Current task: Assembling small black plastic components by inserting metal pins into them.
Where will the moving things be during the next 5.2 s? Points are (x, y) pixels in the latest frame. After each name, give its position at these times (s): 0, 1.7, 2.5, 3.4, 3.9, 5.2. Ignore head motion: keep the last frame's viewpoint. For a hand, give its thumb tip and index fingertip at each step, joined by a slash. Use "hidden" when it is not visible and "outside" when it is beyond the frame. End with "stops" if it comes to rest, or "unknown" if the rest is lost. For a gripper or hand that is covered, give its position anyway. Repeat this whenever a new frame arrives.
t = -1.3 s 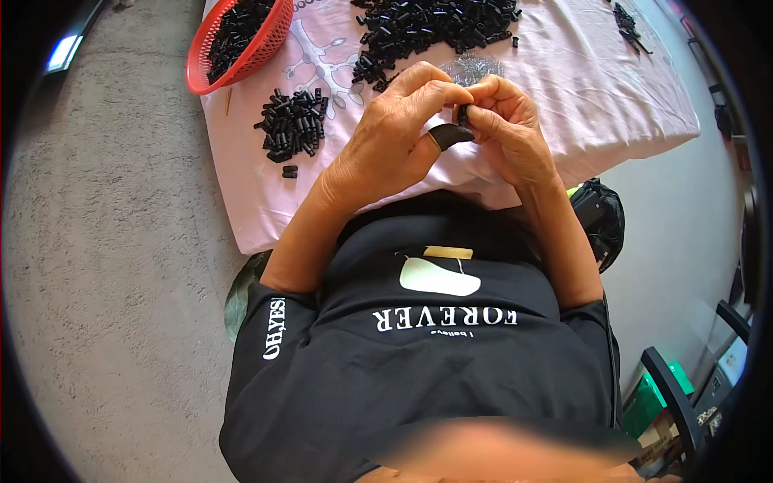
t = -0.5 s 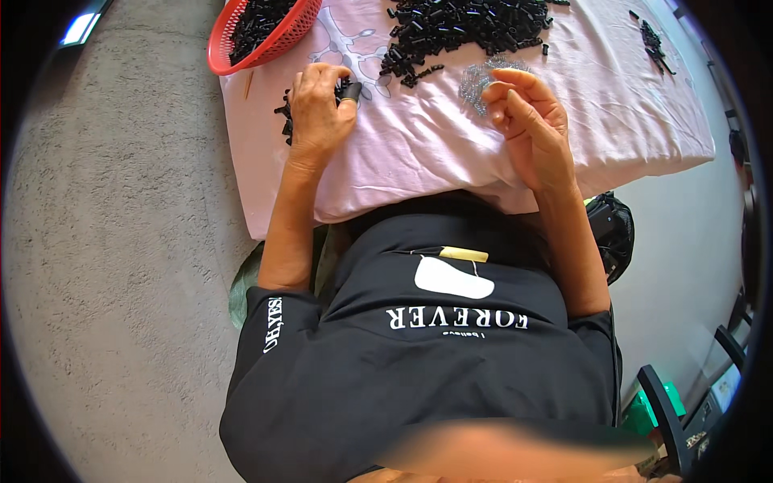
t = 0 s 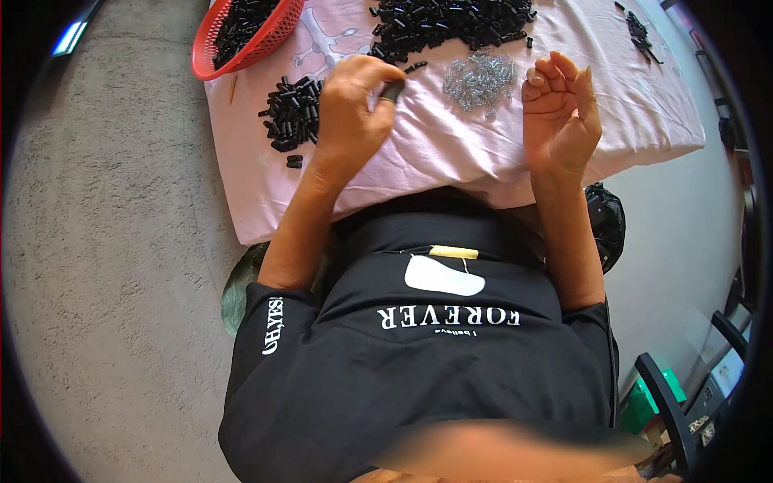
small black plastic component: hidden hidden hidden (426, 56) (455, 75) (480, 68)
left hand: (380, 96)/(399, 76) (409, 103)/(415, 96) (402, 59)/(415, 50) (420, 66)/(429, 54) (442, 78)/(449, 68) (395, 84)/(409, 72)
right hand: (590, 75)/(553, 57) (526, 64)/(518, 57) (522, 65)/(517, 56) (492, 70)/(491, 59) (461, 88)/(460, 71) (487, 72)/(480, 59)

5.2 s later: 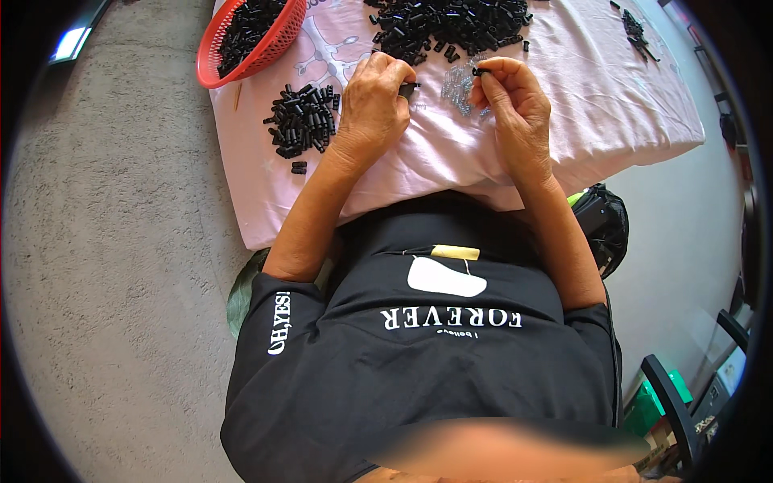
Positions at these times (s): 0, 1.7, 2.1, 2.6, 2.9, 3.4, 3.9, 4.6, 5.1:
small black plastic component: (477, 72) (456, 88) (468, 78) (463, 81) (462, 83) (459, 87) (459, 94) (461, 105) (454, 109)
small black plastic component: hidden hidden (403, 88) (418, 85) (446, 88) (451, 88) hidden hidden hidden
left hand: (395, 91)/(409, 78) (432, 92)/(443, 81) (379, 90)/(391, 78) (398, 93)/(410, 79) (432, 93)/(436, 80) (438, 100)/(441, 90) (446, 107)/(444, 97) (433, 118)/(464, 93) (430, 115)/(445, 90)
right hand: (484, 76)/(476, 64) (465, 88)/(457, 82) (478, 80)/(469, 71) (472, 82)/(462, 74) (470, 82)/(458, 77) (467, 86)/(457, 81) (466, 92)/(454, 85) (464, 97)/(456, 77) (462, 103)/(450, 81)

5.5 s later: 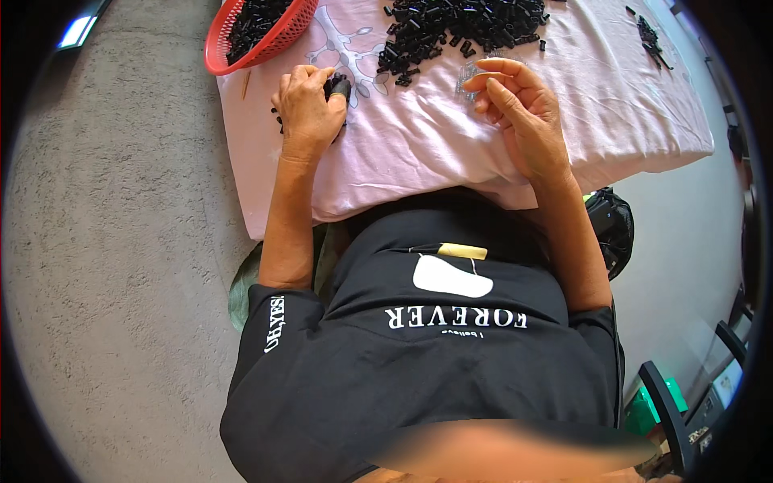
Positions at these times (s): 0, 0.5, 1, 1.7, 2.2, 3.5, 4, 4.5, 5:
small black plastic component: hidden hidden hidden (467, 65) (499, 65) (489, 73) (483, 76) (475, 82) (483, 76)
left hand: (333, 89)/(335, 71) (387, 92)/(397, 80) (440, 59)/(457, 50) (447, 73)/(460, 55) (430, 88)/(455, 77) (435, 87)/(440, 79) (427, 81)/(441, 71) (440, 82)/(460, 72) (398, 87)/(410, 77)
right hand: (490, 82)/(479, 66) (530, 72)/(522, 60) unknown

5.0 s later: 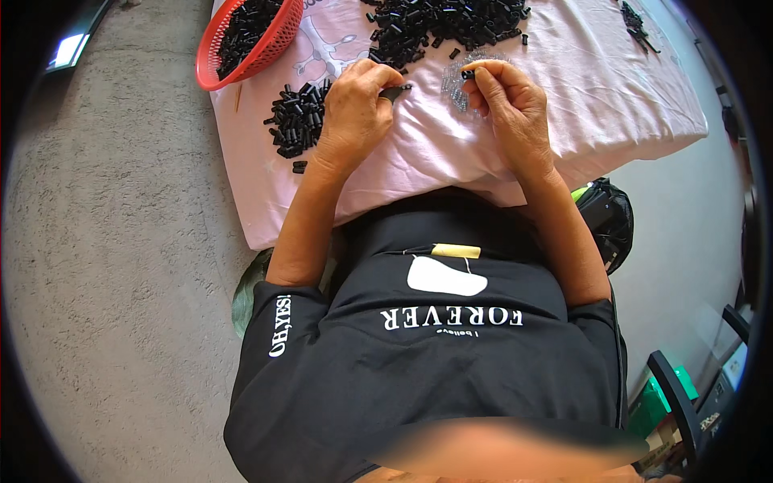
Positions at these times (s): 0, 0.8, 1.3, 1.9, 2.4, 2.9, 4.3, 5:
small black plastic component: (467, 75) (464, 80) (466, 85) (474, 95) (468, 94) (468, 101) hidden hidden
small black plastic component: (406, 87) (453, 83) hidden hidden hidden hidden hidden hidden
left hand: (384, 91)/(396, 81) (442, 89)/(446, 76) (441, 96)/(450, 88) (438, 105)/(454, 102) (440, 104)/(462, 78) (443, 109)/(472, 83) (391, 83)/(401, 74) (418, 70)/(434, 57)
right hand: (476, 74)/(464, 70) (470, 76)/(458, 75) (472, 81)/(458, 79) (474, 92)/(458, 88) (472, 85)/(456, 75) (471, 90)/(463, 54) (518, 67)/(503, 49) (523, 65)/(511, 49)

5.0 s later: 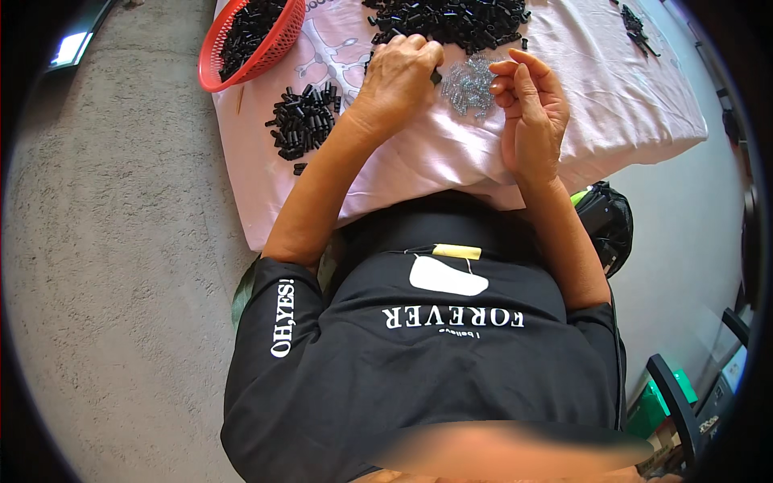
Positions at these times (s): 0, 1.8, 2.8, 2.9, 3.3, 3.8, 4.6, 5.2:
small black plastic component: hidden hidden hidden hidden hidden (397, 90) (397, 90) (415, 88)
left hand: (419, 73)/(435, 60) (422, 84)/(438, 73) (413, 83)/(418, 87) (401, 81)/(407, 79) (387, 101)/(394, 90) (374, 83)/(386, 73) (371, 76)/(383, 63) (390, 92)/(411, 74)
right hand: (522, 69)/(511, 53) (460, 89)/(460, 83) (457, 93)/(458, 90) (455, 98)/(455, 92) (467, 94)/(464, 81) (490, 81)/(486, 65) (490, 81)/(489, 64) (485, 82)/(483, 66)

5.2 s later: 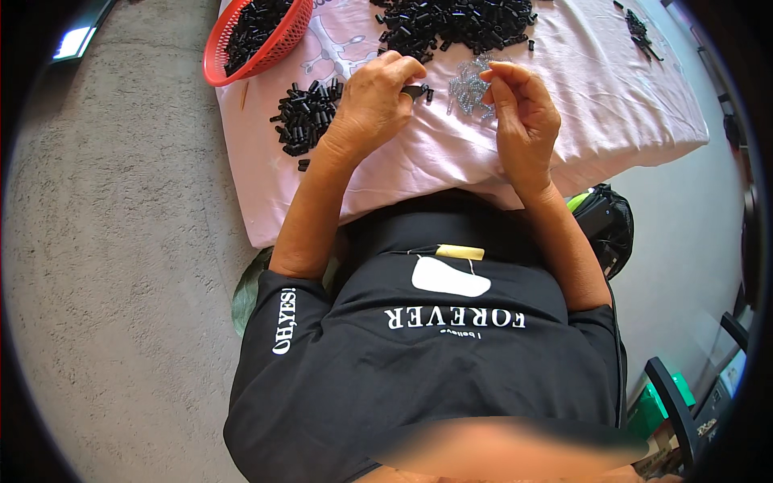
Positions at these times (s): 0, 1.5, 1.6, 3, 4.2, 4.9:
small black plastic component: (422, 87) (465, 84) stops
left hand: (397, 90)/(418, 73) (402, 99)/(426, 85) (401, 100)/(427, 86) (417, 95)/(421, 87) (431, 91)/(435, 81) (425, 93)/(439, 79)
right hand: (492, 82)/(490, 66) (471, 91)/(466, 79) stops

